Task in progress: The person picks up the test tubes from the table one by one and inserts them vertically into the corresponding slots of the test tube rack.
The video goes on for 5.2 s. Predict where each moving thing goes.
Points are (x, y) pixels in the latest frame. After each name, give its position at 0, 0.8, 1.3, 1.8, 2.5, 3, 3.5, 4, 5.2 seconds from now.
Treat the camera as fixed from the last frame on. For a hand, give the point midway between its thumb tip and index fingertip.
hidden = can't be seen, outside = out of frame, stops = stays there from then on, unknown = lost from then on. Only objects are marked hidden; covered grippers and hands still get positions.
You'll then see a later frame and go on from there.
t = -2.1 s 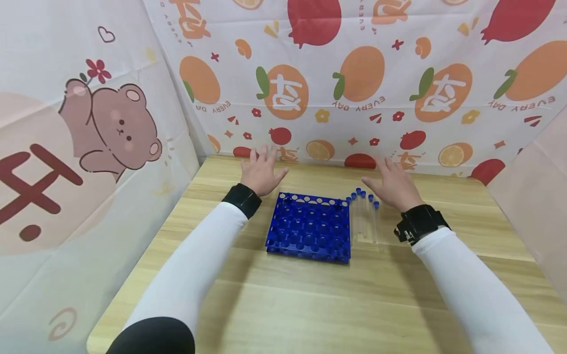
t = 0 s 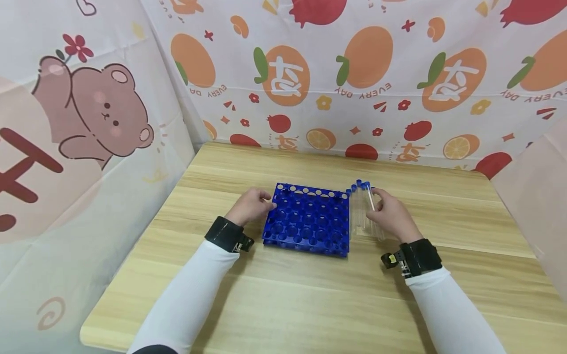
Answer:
clear test tube with blue cap: (373, 208) (333, 207) (328, 210) (317, 196) (278, 165) (278, 176) stops
left hand: (258, 202) (318, 203) (315, 205) (306, 191) (264, 160) (265, 168) (266, 173) (267, 179) (263, 188)
right hand: (357, 201) (318, 199) (313, 202) (304, 204) (308, 221) (309, 221) (309, 220) (309, 221) (332, 205)

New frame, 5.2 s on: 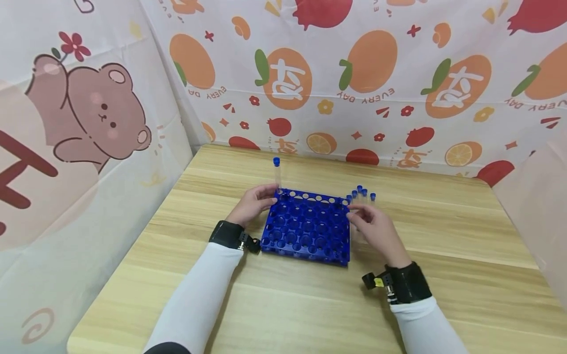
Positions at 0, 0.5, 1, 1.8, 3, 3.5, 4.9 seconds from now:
clear test tube with blue cap: (374, 214) (374, 214) (374, 214) (373, 216) (314, 171) (299, 167) (291, 184)
left hand: (262, 192) (262, 196) (260, 199) (257, 221) stops
right hand: (334, 212) (359, 216) (360, 217) (362, 217) (298, 177) (283, 174) (276, 186)

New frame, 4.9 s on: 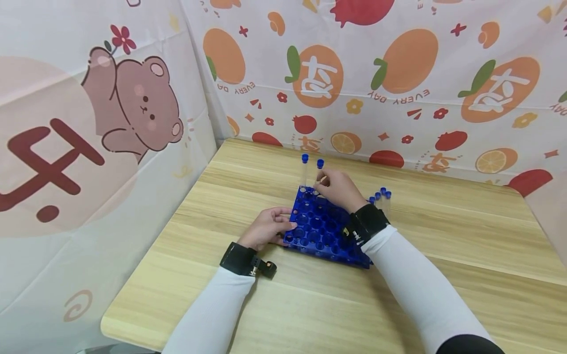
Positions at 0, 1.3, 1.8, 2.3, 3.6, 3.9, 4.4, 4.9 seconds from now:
clear test tube with blue cap: (387, 213) (387, 213) (387, 213) hidden (396, 219) (397, 219) (401, 220) (405, 219)
right hand: (301, 184) (299, 186) (299, 186) (317, 180) (379, 204) (379, 207) (380, 209) (384, 204)

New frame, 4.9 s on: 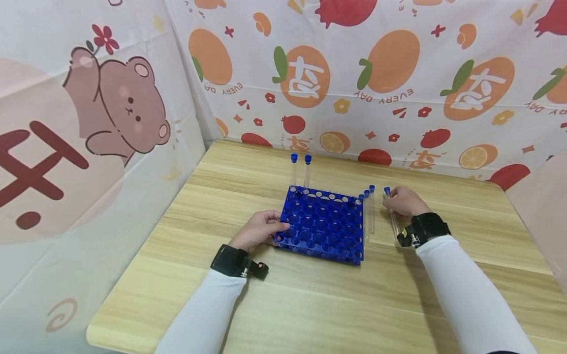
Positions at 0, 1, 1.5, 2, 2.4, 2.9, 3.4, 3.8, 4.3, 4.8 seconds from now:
clear test tube with blue cap: (392, 215) (383, 201) (371, 189) (360, 176) (350, 174) (336, 176) (328, 173) (326, 172) (326, 174) (323, 176)
right hand: (373, 201) (358, 181) (352, 171) (343, 158) (336, 155) (319, 164) (314, 169) (313, 169) stops

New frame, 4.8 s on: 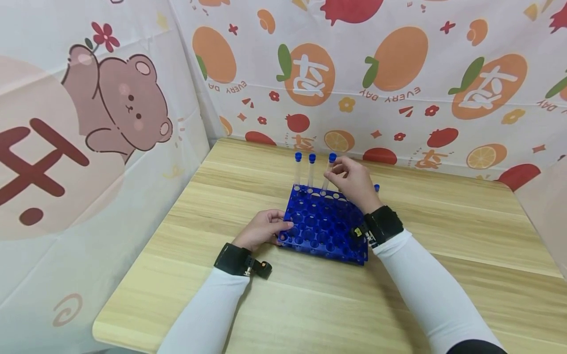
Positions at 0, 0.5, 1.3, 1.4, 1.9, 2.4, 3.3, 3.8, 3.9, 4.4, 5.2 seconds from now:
right hand: (313, 170) (311, 176) (309, 180) (309, 181) (309, 181) (311, 180) (340, 178) (356, 183) (358, 186) (362, 197) (366, 206)

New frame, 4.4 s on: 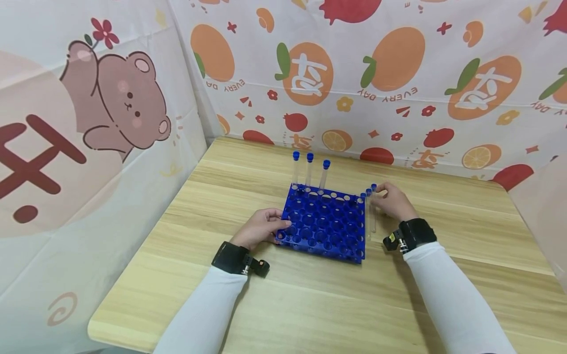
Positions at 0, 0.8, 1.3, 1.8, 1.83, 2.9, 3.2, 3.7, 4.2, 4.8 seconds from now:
clear test tube with blue cap: (374, 207) (380, 205) (386, 202) (389, 203) (389, 203) (393, 205) (394, 205) (393, 203) (392, 187) (388, 155)
right hand: (360, 196) (363, 205) (367, 206) (368, 206) (368, 206) (369, 204) (370, 205) (370, 198) (371, 182) (362, 156)

